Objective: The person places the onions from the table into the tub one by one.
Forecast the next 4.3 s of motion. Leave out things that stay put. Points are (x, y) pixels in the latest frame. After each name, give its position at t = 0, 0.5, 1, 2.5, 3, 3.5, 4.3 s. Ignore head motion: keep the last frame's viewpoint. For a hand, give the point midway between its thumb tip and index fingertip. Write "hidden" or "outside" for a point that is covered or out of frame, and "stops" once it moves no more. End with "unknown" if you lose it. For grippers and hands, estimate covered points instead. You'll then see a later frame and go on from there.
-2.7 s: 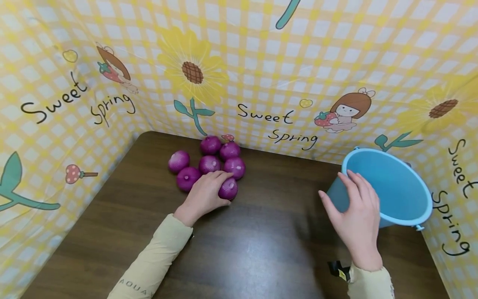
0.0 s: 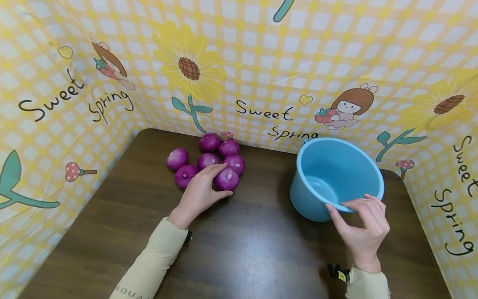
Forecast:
light blue plastic bucket: (337, 179) (318, 182) (304, 190) (292, 199) (288, 199) (288, 199) (276, 203)
purple onion: (227, 179) (229, 177) (228, 171) (229, 168) (227, 164) (229, 162) (244, 163)
left hand: (222, 178) (224, 177) (223, 172) (223, 168) (219, 165) (220, 163) (232, 167)
right hand: (327, 205) (309, 211) (297, 224) (308, 220) (303, 226) (303, 228) (291, 232)

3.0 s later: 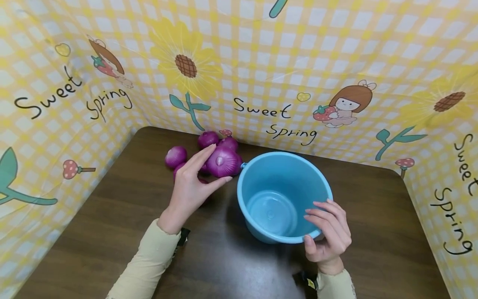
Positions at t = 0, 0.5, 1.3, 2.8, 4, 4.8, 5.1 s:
light blue plastic bucket: (284, 198) (284, 197) (271, 202) stops
purple onion: (223, 162) (224, 159) (239, 160) (263, 178) (278, 196) stops
left hand: (216, 163) (216, 161) (228, 164) (254, 182) (256, 180) (241, 169) (236, 168)
right hand: (299, 224) (299, 226) (287, 230) stops

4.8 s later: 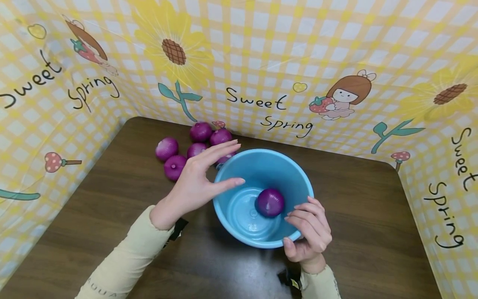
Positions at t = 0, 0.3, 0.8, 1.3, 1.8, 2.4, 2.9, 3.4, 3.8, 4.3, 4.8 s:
left hand: (233, 165) (228, 164) (216, 161) (209, 163) (203, 163) (192, 167) (191, 172) (192, 177) (191, 180) (194, 184) (194, 185)

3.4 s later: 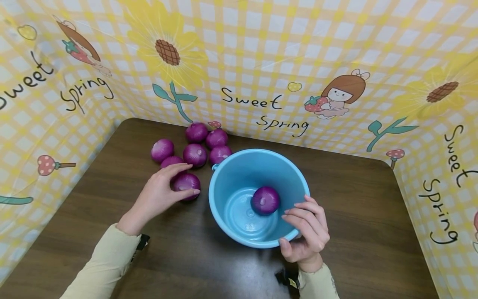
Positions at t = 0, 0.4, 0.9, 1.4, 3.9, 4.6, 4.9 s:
purple onion: (187, 186) (187, 186) (188, 186) (190, 188) (195, 179) (196, 174) (195, 172)

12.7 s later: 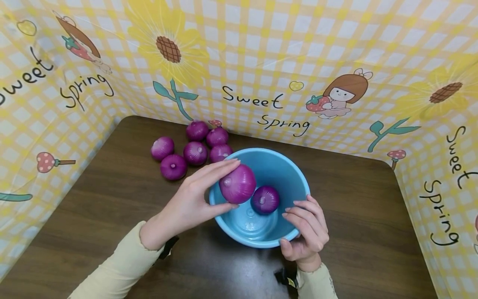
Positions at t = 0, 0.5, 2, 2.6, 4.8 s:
purple onion: (238, 184) (253, 223) stops
left hand: (230, 186) (232, 190) (208, 170) (191, 159) (169, 149)

